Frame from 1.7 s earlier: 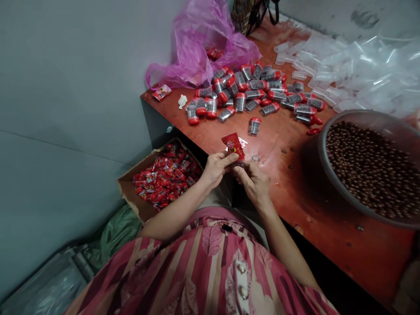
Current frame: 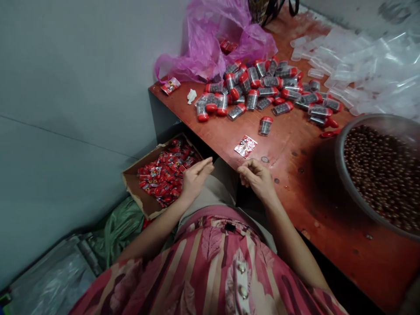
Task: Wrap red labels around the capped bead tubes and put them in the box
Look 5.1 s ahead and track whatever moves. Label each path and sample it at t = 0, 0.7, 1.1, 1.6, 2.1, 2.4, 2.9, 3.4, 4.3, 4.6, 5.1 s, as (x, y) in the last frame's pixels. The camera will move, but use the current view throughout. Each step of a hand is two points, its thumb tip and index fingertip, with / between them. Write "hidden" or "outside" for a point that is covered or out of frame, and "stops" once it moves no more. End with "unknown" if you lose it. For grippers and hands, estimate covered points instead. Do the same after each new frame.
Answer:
red-capped bead tube: (265, 126) (265, 126) (265, 126) (265, 126) (265, 126) (265, 126) (265, 126) (266, 120) (261, 135) (267, 140) (243, 162)
red printed label sleeve: (245, 146) (245, 146) (245, 146) (245, 146) (245, 146) (252, 141) (245, 149) (237, 144) (232, 144) stops
left hand: (211, 163)/(211, 157) (246, 144)/(248, 141) (284, 193)/(291, 176) (263, 166)/(262, 166) (246, 149)/(248, 141) (248, 149)/(250, 141) (246, 152)/(245, 157) (240, 144)/(236, 150) (237, 144)/(233, 150) (231, 143)/(229, 150) (234, 140)/(232, 146)
right hand: (238, 167)/(242, 172) (259, 149)/(260, 153) (321, 173)/(318, 175) (292, 159)/(290, 163) (259, 152)/(258, 155) (256, 145)/(261, 140) (249, 144)/(251, 140) (258, 125)/(266, 124) (249, 139)/(259, 136) (258, 138)/(262, 145) (240, 167)/(243, 169)

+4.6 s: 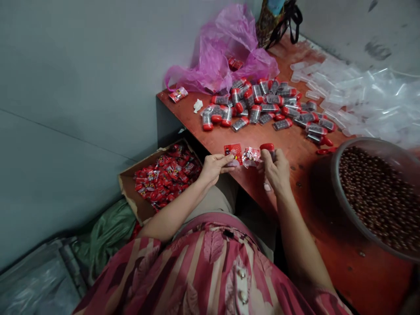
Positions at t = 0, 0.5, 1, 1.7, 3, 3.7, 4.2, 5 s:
red-capped bead tube: (268, 153) (245, 173) (248, 169) (252, 166) hidden hidden hidden hidden
red printed label sleeve: (233, 155) (236, 156) (245, 155) (250, 154) hidden hidden hidden hidden
red-capped bead tube: (240, 123) (240, 123) (240, 123) (240, 123) (240, 123) (240, 123) (241, 126) (253, 168)
red printed label sleeve: (251, 157) (251, 157) (251, 157) (251, 157) (251, 157) (236, 156) (213, 152) (249, 151)
left hand: (235, 155)/(232, 160) (239, 152)/(235, 157) (248, 158)/(246, 159) (255, 164)/(251, 171) (252, 159)/(256, 155) (239, 155)/(237, 161) (214, 144)/(214, 149) (251, 154)/(249, 157)
right hand: (261, 151)/(264, 158) (243, 178)/(245, 180) (245, 175)/(248, 177) (249, 173)/(248, 177) (270, 167)/(268, 170) (247, 138)/(248, 143) (238, 123)/(241, 126) (251, 175)/(259, 166)

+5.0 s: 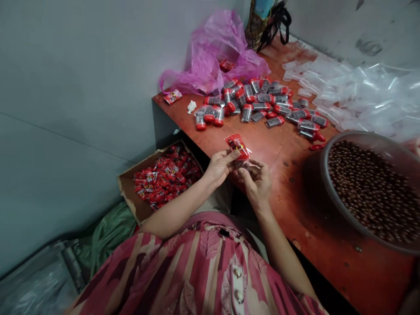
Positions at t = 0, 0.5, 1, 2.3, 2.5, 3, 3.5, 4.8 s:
red-capped bead tube: (243, 164) (240, 158) (231, 162) (231, 157) (230, 158) (229, 158) (227, 161) hidden
red printed label sleeve: (238, 147) (237, 144) (233, 151) (228, 146) (229, 147) (227, 146) (225, 150) hidden
left hand: (239, 150)/(239, 153) (240, 153)/(242, 158) (234, 159)/(233, 168) (233, 154)/(234, 158) (232, 157)/(233, 161) (230, 157)/(232, 161) (229, 158)/(229, 164) (242, 157)/(243, 150)
right hand: (241, 171)/(250, 162) (240, 166)/(251, 162) (241, 161)/(245, 158) (236, 168)/(240, 166) (234, 169)/(240, 169) (234, 170)/(239, 170) (231, 172)/(236, 172) (253, 167)/(254, 167)

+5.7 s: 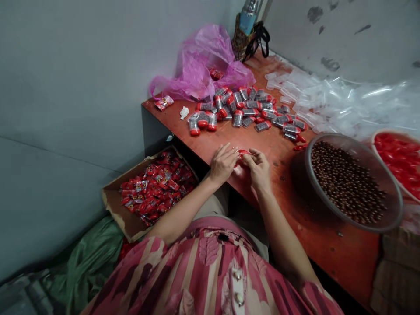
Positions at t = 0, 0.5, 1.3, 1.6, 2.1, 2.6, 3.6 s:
red-capped bead tube: (249, 121) (247, 119) (240, 149) (237, 163) (237, 162) (238, 161) (180, 156)
red printed label sleeve: (243, 156) (229, 156) (221, 147) (225, 147) (226, 148) (232, 146) (175, 157)
left hand: (238, 158)/(241, 153) (229, 155)/(228, 161) (217, 141)/(220, 145) (224, 143)/(225, 148) (227, 144)/(228, 149) (238, 152)/(237, 153) (194, 161)/(204, 160)
right hand: (246, 155)/(250, 151) (238, 124)/(240, 132) unknown

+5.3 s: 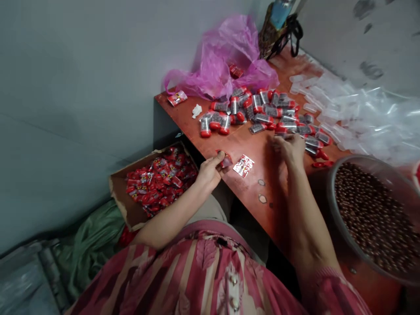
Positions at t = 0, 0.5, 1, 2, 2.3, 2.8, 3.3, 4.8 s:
red-capped bead tube: hidden (245, 179) (252, 181) (242, 181) (199, 168) hidden hidden hidden
red printed label sleeve: (224, 161) (236, 164) (247, 165) (241, 170) (195, 161) hidden hidden hidden
red-capped bead tube: (225, 124) (225, 124) (225, 124) (225, 124) (225, 124) (225, 124) (225, 124) (222, 160)
red printed label sleeve: (243, 165) (243, 165) (243, 165) (243, 165) (243, 165) (243, 165) (243, 165) (203, 154)
left hand: (225, 152)/(224, 157) (237, 157)/(236, 160) (252, 171)/(251, 171) (248, 181)/(248, 182) (197, 170)/(209, 170) (246, 168)/(249, 163) (246, 166)/(249, 166) (199, 145)/(201, 149)

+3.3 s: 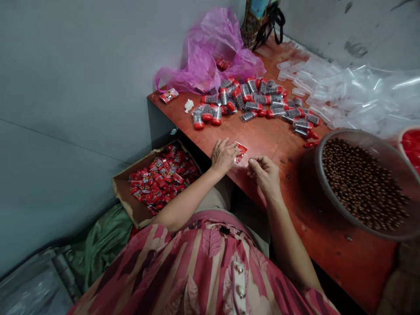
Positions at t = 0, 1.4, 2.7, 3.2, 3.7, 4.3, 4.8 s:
red-capped bead tube: (217, 115) (215, 147) (231, 163) (230, 161) (228, 155) (231, 156) (231, 157)
red printed label sleeve: (240, 152) (197, 145) (226, 150) (226, 147) (220, 141) (225, 142) (224, 143)
left hand: (240, 153)/(242, 153) (192, 137)/(195, 140) (231, 155)/(233, 157) (232, 154)/(233, 156) (225, 146)/(229, 151) (234, 151)/(235, 154) (234, 151)/(232, 157)
right hand: (250, 160)/(251, 163) (212, 148)/(214, 140) (230, 164)/(236, 143) unknown

